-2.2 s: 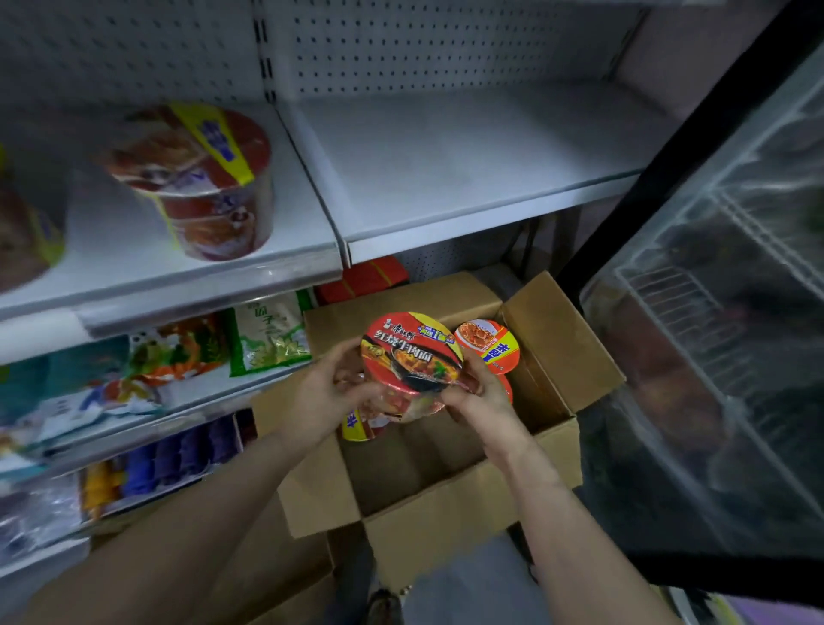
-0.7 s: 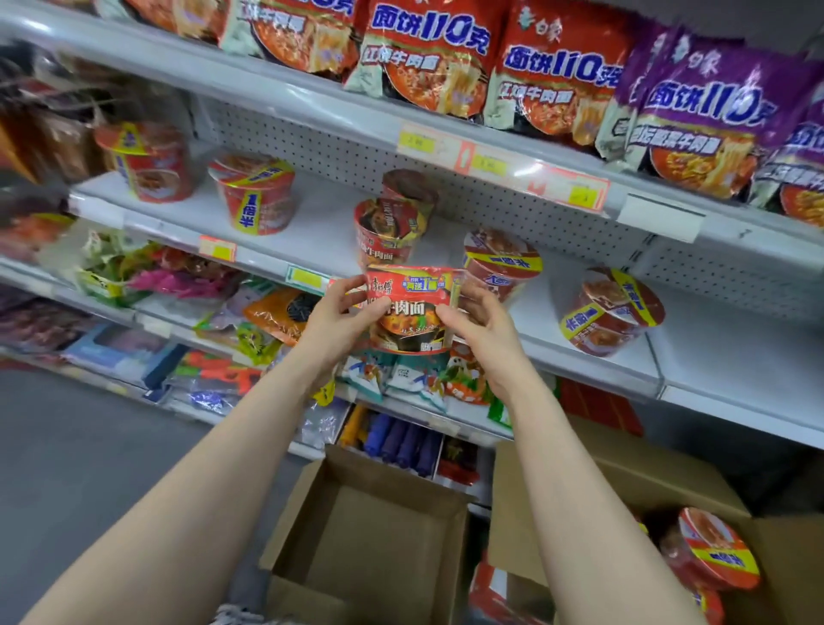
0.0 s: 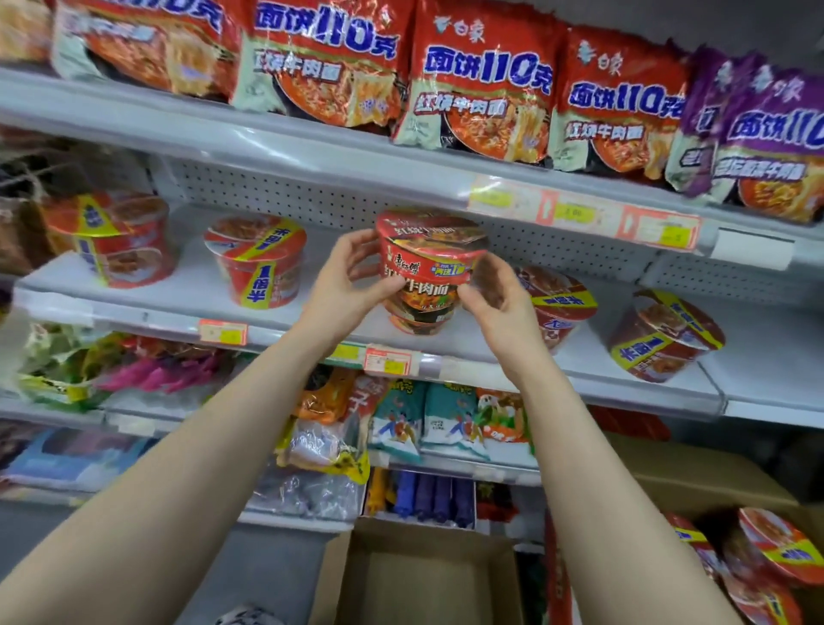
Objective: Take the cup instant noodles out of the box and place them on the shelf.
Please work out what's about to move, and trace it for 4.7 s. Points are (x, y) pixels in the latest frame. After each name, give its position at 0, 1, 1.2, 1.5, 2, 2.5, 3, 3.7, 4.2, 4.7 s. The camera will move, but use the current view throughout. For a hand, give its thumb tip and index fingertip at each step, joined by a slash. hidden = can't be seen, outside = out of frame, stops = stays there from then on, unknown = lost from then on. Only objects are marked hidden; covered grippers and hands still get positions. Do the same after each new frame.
orange-red noodle cup with yellow band: (772, 548) (772, 548) (772, 548) (772, 548) (772, 548) (772, 548) (772, 548) (772, 548) (774, 550) (814, 547)
left hand: (409, 282)/(377, 239) (409, 272)/(392, 218) (406, 277)/(390, 223) (414, 284)/(399, 244) (546, 354)/(539, 322) (699, 450)/(701, 414) (806, 520)/(819, 487) (786, 547)/(767, 507) (749, 559)/(737, 526) (806, 554)/(771, 515)
right hand: (461, 287)/(479, 254) (463, 273)/(472, 245) (462, 276)/(471, 245) (472, 289)/(483, 251) (603, 358)/(600, 317) (733, 460)/(736, 415) outside outside (792, 583)/(807, 565) outside

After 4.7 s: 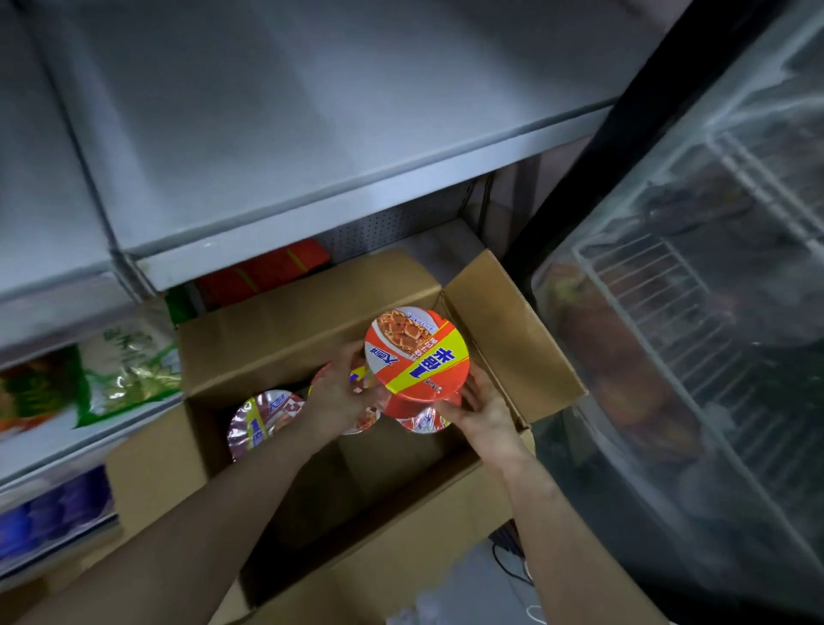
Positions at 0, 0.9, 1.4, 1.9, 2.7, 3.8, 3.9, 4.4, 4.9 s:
orange-red noodle cup with yellow band: (416, 361) (65, 498) hidden hidden hidden hidden hidden hidden hidden
right hand: (430, 402)/(451, 367) (143, 617)/(230, 432) unknown

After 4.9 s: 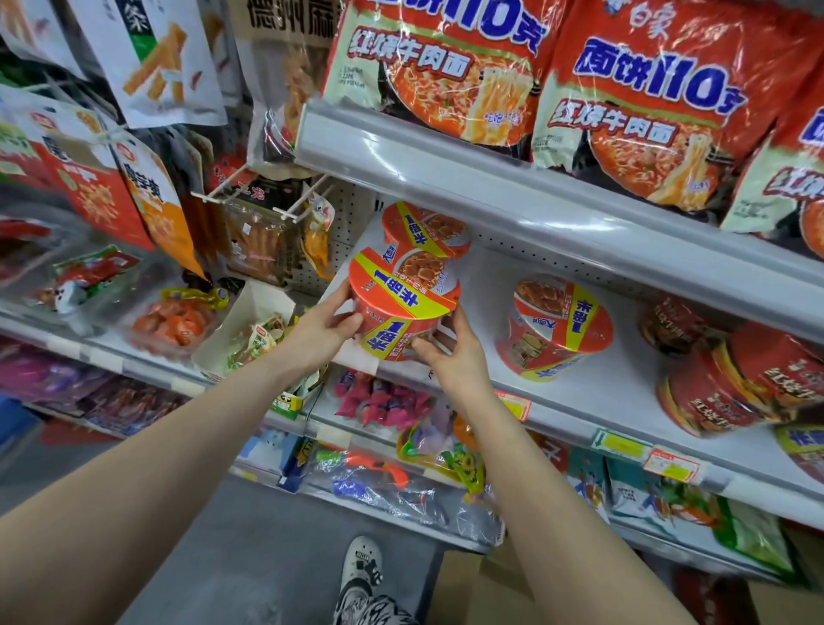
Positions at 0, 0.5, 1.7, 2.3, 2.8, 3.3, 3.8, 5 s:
orange-red noodle cup with yellow band: (400, 299) (404, 276) (404, 288) stops
left hand: (364, 314)/(362, 273) (371, 294)/(367, 257) (433, 349)/(425, 318) outside outside outside outside outside
right hand: (413, 341)/(439, 297) (416, 318)/(437, 280) (497, 378)/(514, 347) outside outside outside outside outside

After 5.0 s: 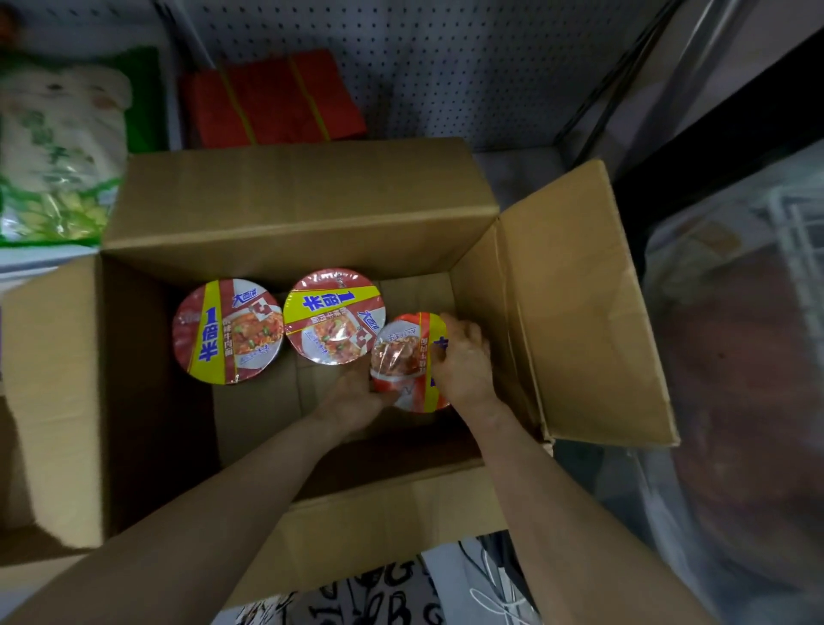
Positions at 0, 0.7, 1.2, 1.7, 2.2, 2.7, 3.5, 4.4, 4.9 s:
orange-red noodle cup with yellow band: (415, 362) (322, 365) hidden hidden hidden hidden hidden hidden hidden
left hand: (402, 394)/(390, 354) (198, 405)/(201, 312) unknown
right hand: (430, 352)/(447, 319) (447, 300)/(428, 291) unknown

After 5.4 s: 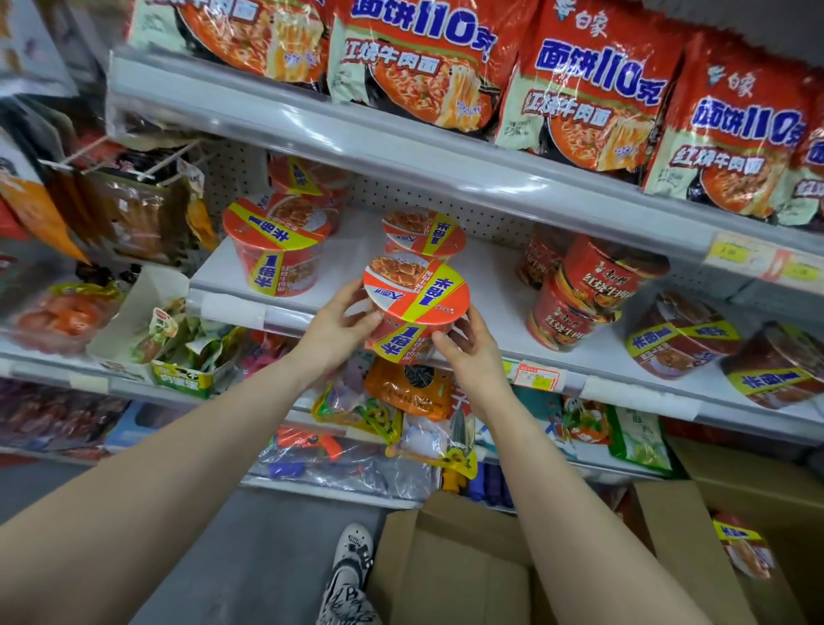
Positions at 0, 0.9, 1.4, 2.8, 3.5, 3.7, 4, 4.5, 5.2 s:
orange-red noodle cup with yellow band: (412, 307) (414, 272) (415, 261) (397, 270) stops
orange-red noodle cup with yellow band: (422, 238) (425, 216) (424, 213) (402, 213) stops
left hand: (382, 314)/(372, 280) (389, 286)/(374, 255) (391, 275)/(382, 245) (652, 424)/(663, 398) outside outside outside outside (765, 594)/(729, 561)
right hand: (435, 330)/(456, 299) (434, 298)/(449, 279) (433, 293)/(448, 270) (682, 445)/(694, 407) outside outside outside outside (786, 563)/(772, 529)

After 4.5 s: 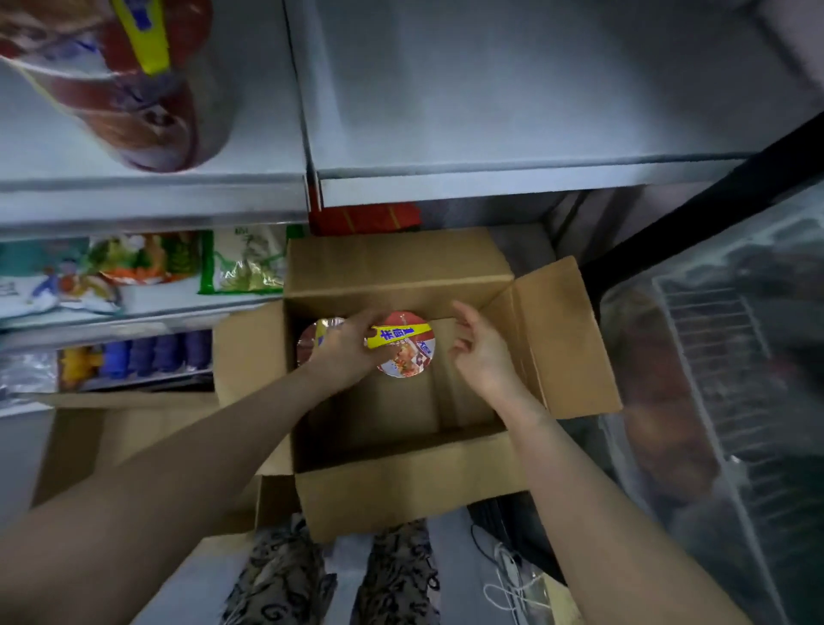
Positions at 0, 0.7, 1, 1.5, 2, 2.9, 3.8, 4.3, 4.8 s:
dark red noodle cup with yellow band: (403, 344) (403, 344) (400, 345) (411, 342) (396, 328) outside outside outside outside
left hand: (396, 351)/(388, 314) (400, 394)/(378, 368) (401, 388)/(375, 360) (405, 380)/(375, 349) (382, 367)/(339, 332) unknown
right hand: (451, 348)/(456, 302) (434, 353)/(436, 317) (418, 348)/(420, 320) (444, 364)/(443, 321) (440, 336)/(435, 293) outside outside outside (3, 308)/(83, 198)

